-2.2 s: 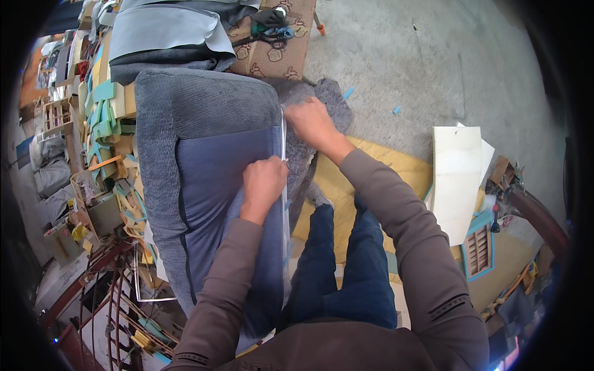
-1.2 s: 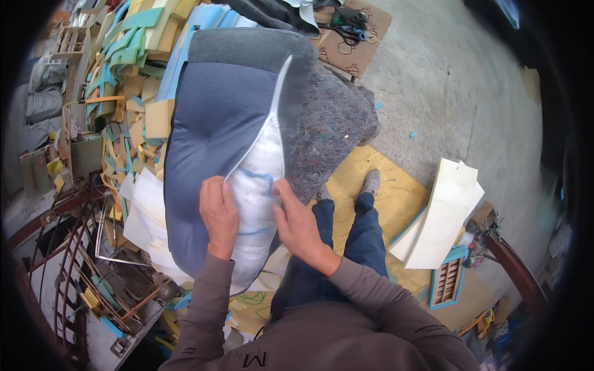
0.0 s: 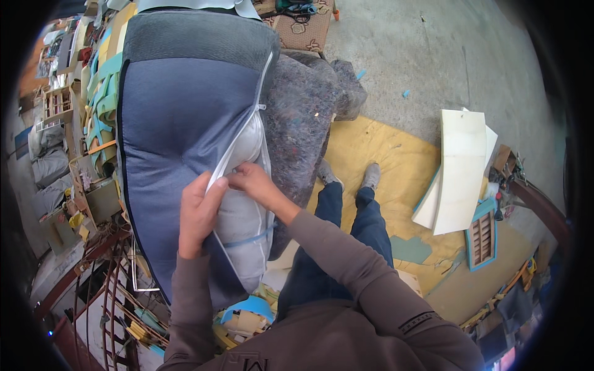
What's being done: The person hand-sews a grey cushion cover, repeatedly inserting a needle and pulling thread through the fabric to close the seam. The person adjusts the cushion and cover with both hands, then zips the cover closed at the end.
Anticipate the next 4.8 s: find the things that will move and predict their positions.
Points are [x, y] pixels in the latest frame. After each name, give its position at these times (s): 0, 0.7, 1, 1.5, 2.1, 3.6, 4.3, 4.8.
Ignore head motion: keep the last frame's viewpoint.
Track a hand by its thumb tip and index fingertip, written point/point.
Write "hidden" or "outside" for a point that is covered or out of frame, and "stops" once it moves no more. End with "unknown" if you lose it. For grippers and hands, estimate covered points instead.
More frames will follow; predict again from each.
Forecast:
large grey and blue cushion with zippered cover: [197, 148] [224, 155] [227, 152] [223, 155] [228, 155] [225, 153] [212, 152] [231, 154]
left hand: [225, 181]/[230, 188] [291, 163]/[284, 171] [292, 168]/[281, 176] [293, 162]/[286, 164] [297, 163]/[287, 166] [282, 171]/[276, 171] [255, 212]/[251, 219] [283, 199]/[273, 205]
right hand: [229, 176]/[224, 173] [273, 160]/[265, 160] [296, 129]/[280, 130] [305, 128]/[305, 125] [301, 112]/[302, 106] [294, 148]/[302, 152] [260, 202]/[256, 188] [298, 163]/[302, 156]

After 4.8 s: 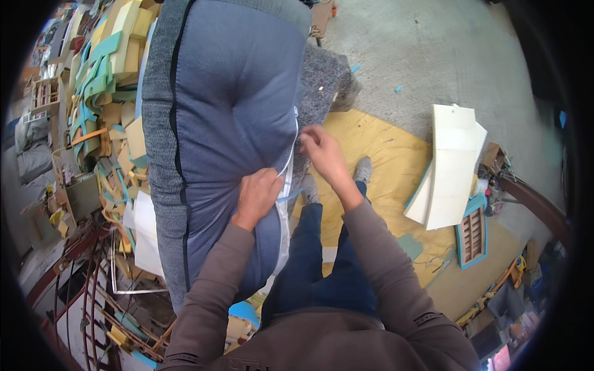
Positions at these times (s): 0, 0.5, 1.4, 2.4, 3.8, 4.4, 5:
large grey and blue cushion with zippered cover: [227, 125] [224, 119] [215, 135] [197, 148] [211, 129] [214, 134] [210, 135]
left hand: [282, 177]/[271, 184] [281, 179]/[270, 185] [270, 205]/[264, 206] [249, 227]/[241, 233] [271, 213]/[265, 217] [270, 213]/[264, 218] [260, 223]/[250, 226]
right hand: [299, 138]/[302, 133] [298, 110]/[297, 111] [285, 170]/[289, 171] [247, 198]/[234, 203] [258, 170]/[251, 171] [284, 164]/[288, 167] [286, 159]/[289, 161]

